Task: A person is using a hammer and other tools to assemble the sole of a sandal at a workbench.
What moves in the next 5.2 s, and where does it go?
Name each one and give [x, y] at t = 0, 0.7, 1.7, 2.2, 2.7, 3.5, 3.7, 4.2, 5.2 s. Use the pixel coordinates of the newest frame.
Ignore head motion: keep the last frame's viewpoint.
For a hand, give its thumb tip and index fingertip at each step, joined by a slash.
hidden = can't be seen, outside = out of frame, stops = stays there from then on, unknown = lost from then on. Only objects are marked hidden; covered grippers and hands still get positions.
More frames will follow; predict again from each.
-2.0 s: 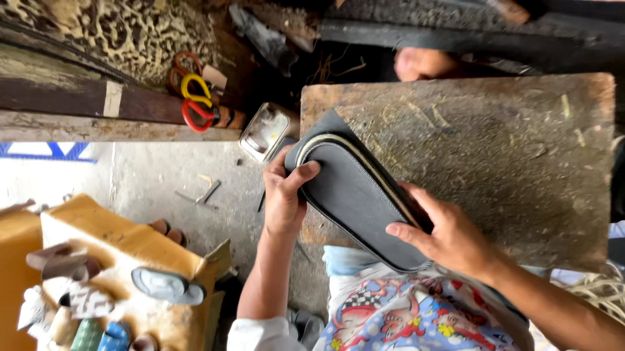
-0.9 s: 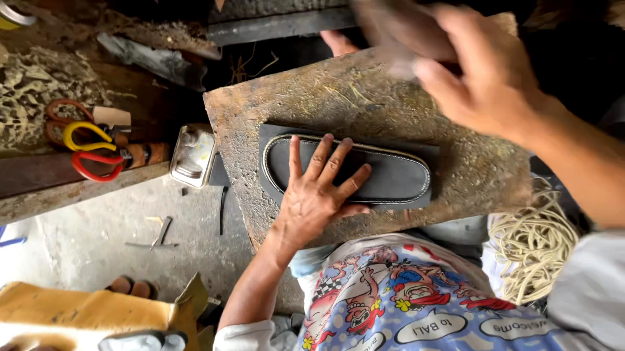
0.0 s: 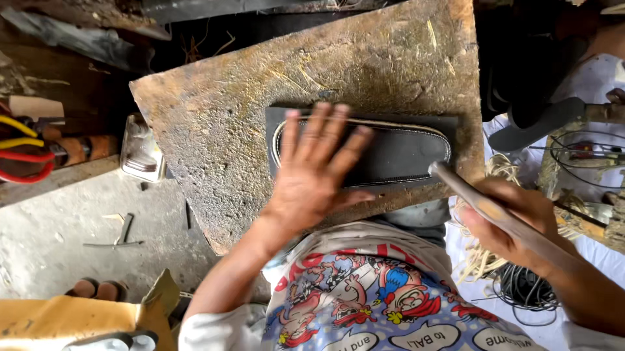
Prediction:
black stitched sandal sole on rubber sheet: [361, 151] [332, 143] [394, 136] [392, 135] [398, 142] [359, 151] [355, 146] [381, 153] [373, 146]
cobbler's hammer: [498, 216] [467, 161] [390, 160] [543, 237] [494, 158] [545, 255] [518, 233] [486, 209] [524, 264]
left hand: [371, 196]/[363, 131] [292, 185]/[263, 117] [353, 185]/[317, 125] [346, 185]/[309, 125] [349, 190]/[312, 130] [340, 209]/[352, 113] [319, 187]/[266, 115] [349, 179]/[318, 96] [351, 177]/[310, 96]
right hand: [468, 212]/[473, 194] [428, 166]/[460, 166] [394, 179]/[415, 163] [477, 204]/[482, 217] [470, 178]/[478, 168] [543, 262]/[512, 261] [506, 242]/[498, 215] [459, 204]/[472, 185] [486, 238]/[503, 241]

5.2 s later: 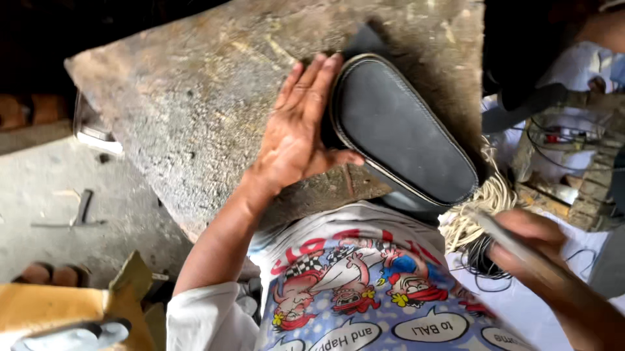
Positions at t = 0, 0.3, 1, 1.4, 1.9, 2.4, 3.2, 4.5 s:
black stitched sandal sole on rubber sheet: [402, 131] [425, 139] [423, 130] [411, 131] [405, 152] [404, 146] [400, 140] [422, 148]
cobbler's hammer: [527, 255] [565, 217] [465, 212] [447, 198] [451, 203] [433, 184] [475, 163] [516, 154]
left hand: [370, 164]/[333, 66] [412, 201]/[437, 107] [453, 180]/[454, 147] [423, 185]/[428, 116] [409, 200]/[411, 138] [383, 177]/[407, 137] [397, 158]/[405, 135] [399, 152]/[362, 106]
right hand: [492, 228]/[508, 232] [520, 217]/[513, 222] [465, 204]/[479, 184] [452, 191]/[461, 167] [453, 194]/[463, 174] [444, 180]/[446, 155] [432, 160]/[462, 134] [453, 153]/[476, 131]

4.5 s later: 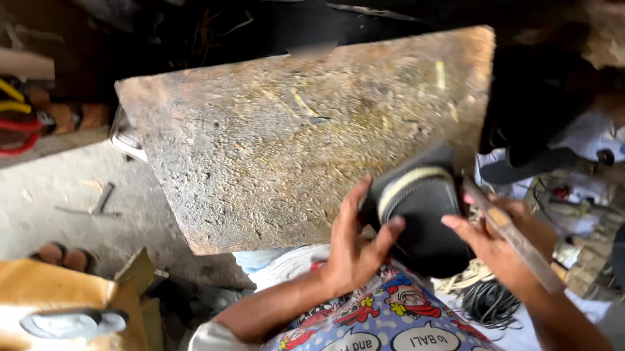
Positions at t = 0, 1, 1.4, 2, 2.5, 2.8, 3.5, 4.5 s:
black stitched sandal sole on rubber sheet: [422, 214] [383, 217] [380, 214] [369, 215] [374, 216] [371, 218] [375, 213] [363, 212]
cobbler's hammer: [510, 232] [479, 269] [490, 246] [515, 242] [532, 240] [508, 231] [458, 276] [438, 254]
left hand: [398, 222]/[371, 176] [404, 245]/[417, 213] [402, 245]/[416, 213] [394, 243]/[407, 215] [395, 245]/[411, 214] [394, 244]/[409, 212] [398, 241]/[411, 210] [392, 240]/[409, 210]
right hand: [452, 219]/[475, 203] [453, 249]/[457, 246] [459, 237]/[465, 238] [464, 232]/[473, 232] [471, 236]/[467, 220] [466, 216]/[479, 217] [435, 245]/[446, 252] [441, 229]/[440, 230]

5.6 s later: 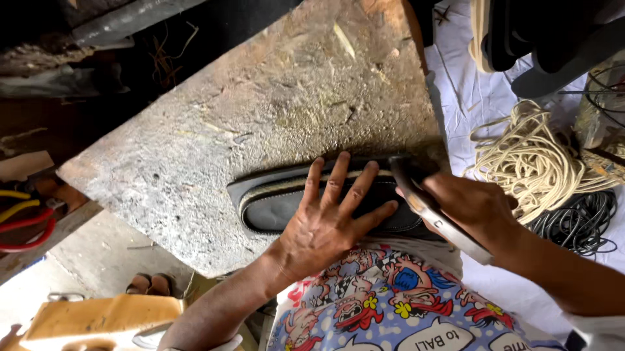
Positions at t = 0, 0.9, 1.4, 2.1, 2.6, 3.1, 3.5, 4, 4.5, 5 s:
black stitched sandal sole on rubber sheet: [337, 203] [355, 187] [352, 183] [349, 194] [329, 187] [313, 184] [309, 186] [314, 182] [361, 201] [353, 218]
cobbler's hammer: [435, 214] [496, 213] [435, 198] [422, 183] [403, 189] [372, 171] [351, 177] [306, 201] [483, 177] outside
left hand: [368, 222]/[395, 203] [328, 212]/[344, 188] [316, 211]/[346, 186] [322, 214]/[340, 194] [303, 207]/[321, 178] [296, 204]/[313, 177] [295, 208]/[313, 180] [295, 213]/[303, 195] [333, 226]/[259, 202] [397, 167]/[395, 48]
right hand: [419, 202]/[434, 201] [458, 206]/[478, 197] [409, 179]/[420, 178] [400, 181]/[411, 175] [381, 174]/[390, 168] [358, 153]/[357, 147] [339, 143]/[343, 144] [304, 149]/[293, 164] [432, 174]/[430, 165] [560, 217]/[551, 226]

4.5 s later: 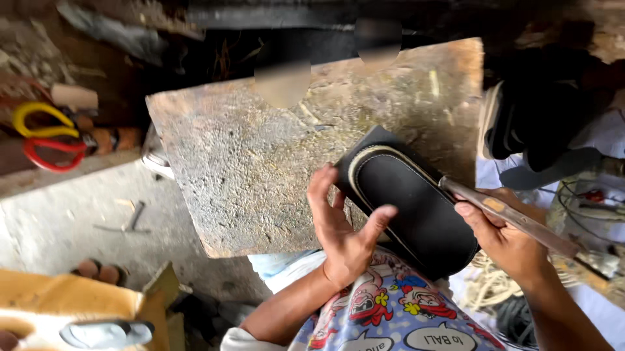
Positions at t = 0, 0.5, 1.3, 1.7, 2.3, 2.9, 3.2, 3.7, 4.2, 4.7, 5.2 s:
black stitched sandal sole on rubber sheet: [410, 207] [435, 198] [379, 203] [379, 200] [380, 195] [364, 207] [355, 211] [346, 193] [368, 193] [367, 194] [372, 198]
cobbler's hammer: [508, 214] [618, 271] [550, 197] [502, 229] [459, 240] [453, 256] [439, 240] [452, 250] [454, 269] [460, 258] [456, 247]
left hand: [395, 214]/[341, 176] [487, 162]/[514, 81] [409, 234]/[420, 205] [412, 227]/[421, 201] [417, 219]/[423, 196] [399, 232]/[414, 213] [386, 237]/[409, 216] [352, 231]/[374, 191] [372, 223]/[396, 204] [367, 233]/[367, 194] [373, 237]/[373, 201]
right hand: [465, 204]/[464, 197] [569, 253]/[559, 263] [495, 195]/[492, 195] [472, 222]/[471, 221] [440, 214]/[447, 211] [437, 230]/[448, 226] [436, 226]/[439, 219] [431, 239]/[447, 233] [448, 253]/[449, 244] [444, 244]/[452, 236] [437, 244]/[445, 228]

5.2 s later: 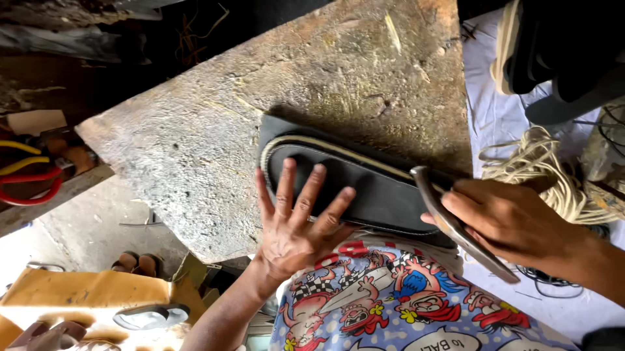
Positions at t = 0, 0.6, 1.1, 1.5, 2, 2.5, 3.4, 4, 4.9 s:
black stitched sandal sole on rubber sheet: [355, 185] [358, 174] [338, 176] [331, 190] [419, 180] [404, 200] [383, 203] [370, 201] [357, 204]
cobbler's hammer: [457, 230] [447, 216] [357, 173] [322, 185] [549, 199] [550, 226] [512, 192] [486, 244] [475, 186]
left hand: [363, 227]/[354, 192] [353, 205]/[373, 178] [339, 208]/[357, 178] [322, 218]/[324, 192] [374, 209]/[331, 160] [425, 223]/[445, 172] [411, 234]/[417, 186] [393, 233]/[404, 182] [387, 241]/[401, 190]
right hand: [435, 228]/[443, 209] [405, 196]/[438, 197] [325, 167]/[345, 153] [297, 188]/[310, 162] [489, 182]/[521, 169] [519, 226]/[519, 202] [501, 204]/[505, 201] [457, 220]/[473, 221] [440, 186]/[439, 171]

